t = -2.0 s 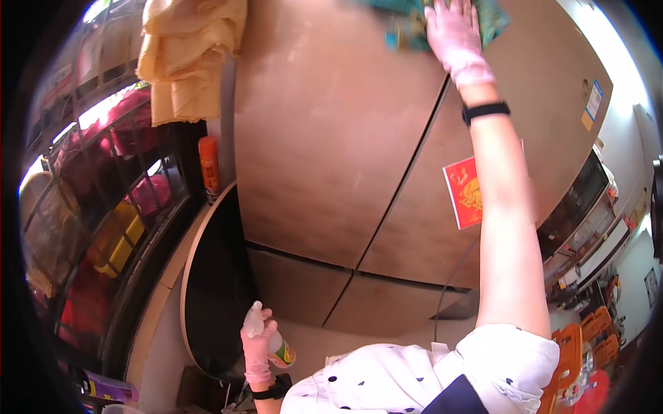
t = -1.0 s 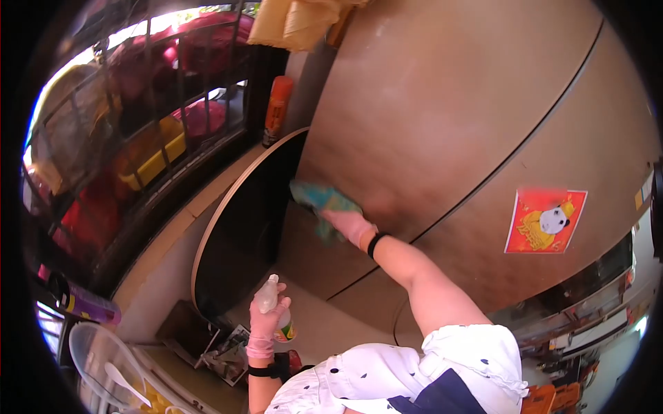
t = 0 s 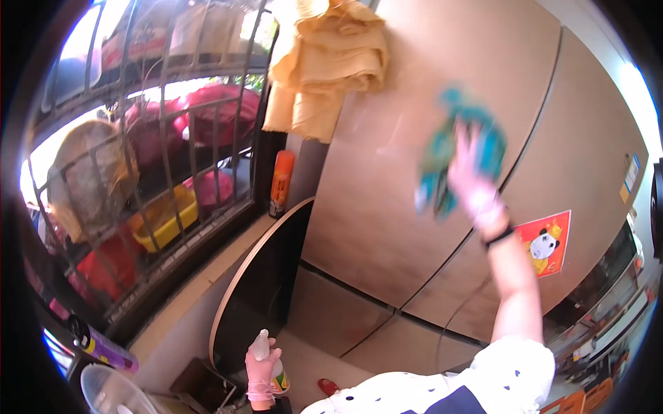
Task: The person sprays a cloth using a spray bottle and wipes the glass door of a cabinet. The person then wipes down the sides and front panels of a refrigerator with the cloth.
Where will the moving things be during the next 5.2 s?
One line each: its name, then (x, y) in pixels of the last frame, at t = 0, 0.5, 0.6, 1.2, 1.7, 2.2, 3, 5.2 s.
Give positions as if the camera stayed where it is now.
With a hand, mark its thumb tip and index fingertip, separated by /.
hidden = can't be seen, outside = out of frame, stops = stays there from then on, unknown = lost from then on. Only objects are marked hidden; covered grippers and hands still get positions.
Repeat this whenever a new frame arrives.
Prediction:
teal and green cleaning cloth: (461, 153) (377, 133) (438, 27) (424, 0) (430, 68) (530, 111) (415, 51) (563, 58)
white spray bottle with colorful label: (272, 367) (312, 195) (324, 162) (320, 99) (324, 80) (407, 68) (333, 83) (265, 105)
knotted yellow curtain: (323, 62) (323, 62) (323, 62) (341, 18) (342, 9) (347, 7) (324, 10) (313, 37)
left hand: (279, 349)/(267, 335) (325, 194)/(334, 170) (333, 160)/(348, 139) (346, 86)/(358, 65) (348, 55)/(358, 31) (438, 29)/(435, 24) (368, 44)/(360, 31) (278, 60)/(279, 51)
right hand: (449, 148)/(449, 127) (377, 113)/(364, 108) (453, 33)/(446, 23) outside (451, 91)/(422, 76) (530, 100)/(529, 82) (413, 42)/(408, 23) (543, 23)/(545, 11)

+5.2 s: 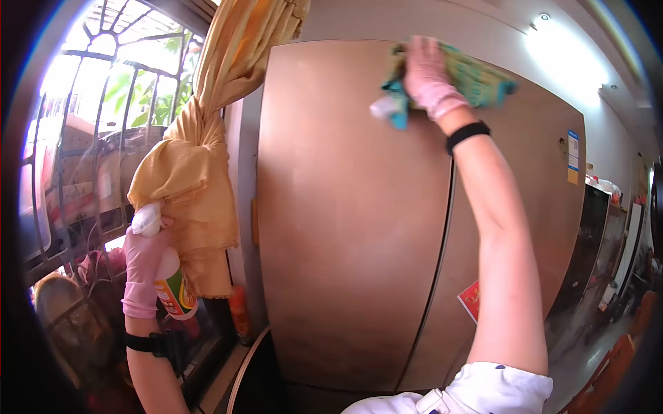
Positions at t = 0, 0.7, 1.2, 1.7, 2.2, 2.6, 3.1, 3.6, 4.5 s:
teal and green cleaning cloth: (445, 81) (405, 111) (396, 207) (324, 119) (287, 164) (277, 202) (301, 169) (279, 185) (369, 336)
white spray bottle with colorful label: (168, 271) (170, 274) (169, 275) (169, 274) (169, 279) (168, 288) (157, 285) (160, 285) (258, 289)
knotted yellow curtain: (189, 191) (190, 190) (189, 192) (188, 195) (189, 203) (193, 203) (186, 204) (184, 203) (216, 204)
left hand: (165, 227)/(164, 217) (167, 233)/(164, 212) (166, 230)/(164, 212) (166, 227)/(163, 217) (166, 231)/(164, 219) (170, 238)/(163, 223) (157, 234)/(146, 220) (155, 236)/(149, 222) (272, 258)/(278, 236)
right hand: (410, 54)/(408, 37) (387, 144)/(360, 129) (386, 258)/(364, 245) (294, 149)/(284, 118) (282, 189)/(275, 175) (269, 207)/(262, 197) (293, 166)/(282, 150) (280, 192)/(268, 178) (357, 335)/(355, 335)

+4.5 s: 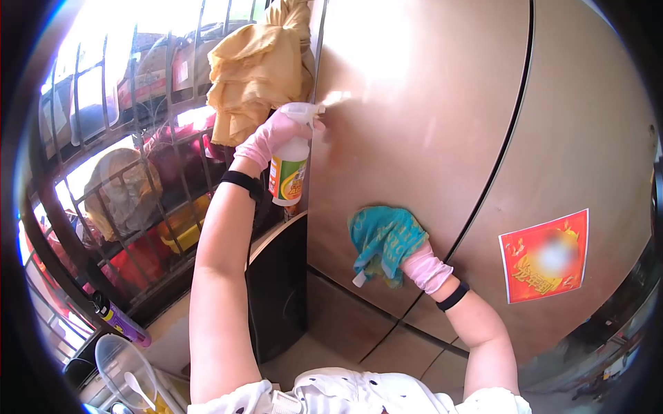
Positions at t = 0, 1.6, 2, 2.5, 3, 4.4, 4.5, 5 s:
teal and green cleaning cloth: (383, 240) (323, 190) (364, 16) (402, 7) (355, 211) (408, 209) (363, 219) (373, 311)
white spray bottle with colorful label: (290, 160) (243, 176) (242, 189) (246, 202) (254, 280) (246, 332) (252, 335) (252, 350)
knotted yellow curtain: (259, 75) (240, 72) (237, 70) (253, 71) (240, 56) stops
left hand: (310, 131)/(324, 111) (253, 142)/(256, 122) (253, 160)/(257, 134) (257, 179)/(262, 152) (256, 260)/(256, 229) (243, 321)/(237, 298) (248, 324)/(243, 302) (247, 339)/(240, 317)
right hand: (370, 234)/(369, 233) (316, 170)/(309, 158) (339, 64)/(338, 52) (378, 14)/(378, 0) (361, 203)/(356, 183) (353, 228)/(356, 202) (335, 251)/(324, 233) (372, 310)/(370, 299)

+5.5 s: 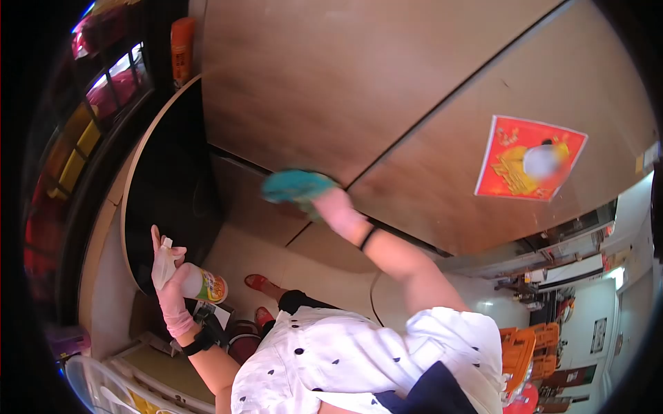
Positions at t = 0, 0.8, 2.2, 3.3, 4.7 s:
teal and green cleaning cloth: (297, 188) (545, 220) hidden (589, 45) (581, 71)
white spray bottle with colorful label: (194, 278) (358, 264) (566, 255) (279, 215) (225, 331)
left hand: (184, 266)/(170, 232) (378, 201)/(374, 173) unknown
right hand: (310, 191)/(302, 186) (538, 207)/(543, 196) unknown

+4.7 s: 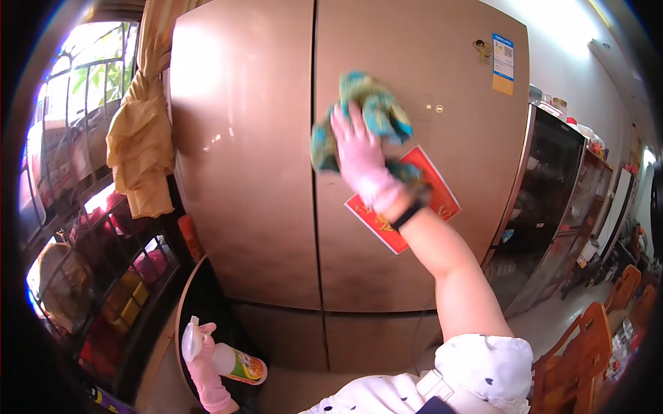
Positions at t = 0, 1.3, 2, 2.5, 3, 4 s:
teal and green cleaning cloth: (360, 122) (314, 221) (245, 238) (321, 168) (382, 173) (477, 91)
white spray bottle with colorful label: (228, 359) (223, 374) (229, 384) (243, 362) (268, 354) (266, 327)
left hand: (207, 332)/(197, 319) (207, 348)/(195, 335) (207, 362)/(201, 353) (227, 338)/(217, 326) (253, 330)/(244, 315) (281, 326)/(267, 314)
right hand: (341, 142)/(335, 112) (288, 209)/(284, 198) (255, 232)/(241, 225) (316, 162)/(311, 148) (378, 169)/(369, 153) (471, 92)/(474, 73)

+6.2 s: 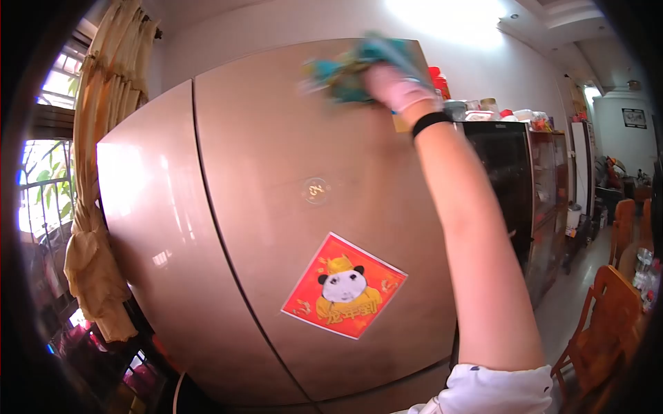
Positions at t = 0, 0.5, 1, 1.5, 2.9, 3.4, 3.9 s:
teal and green cleaning cloth: hidden hidden (457, 323) (439, 256) (322, 381) (442, 358) (284, 346)

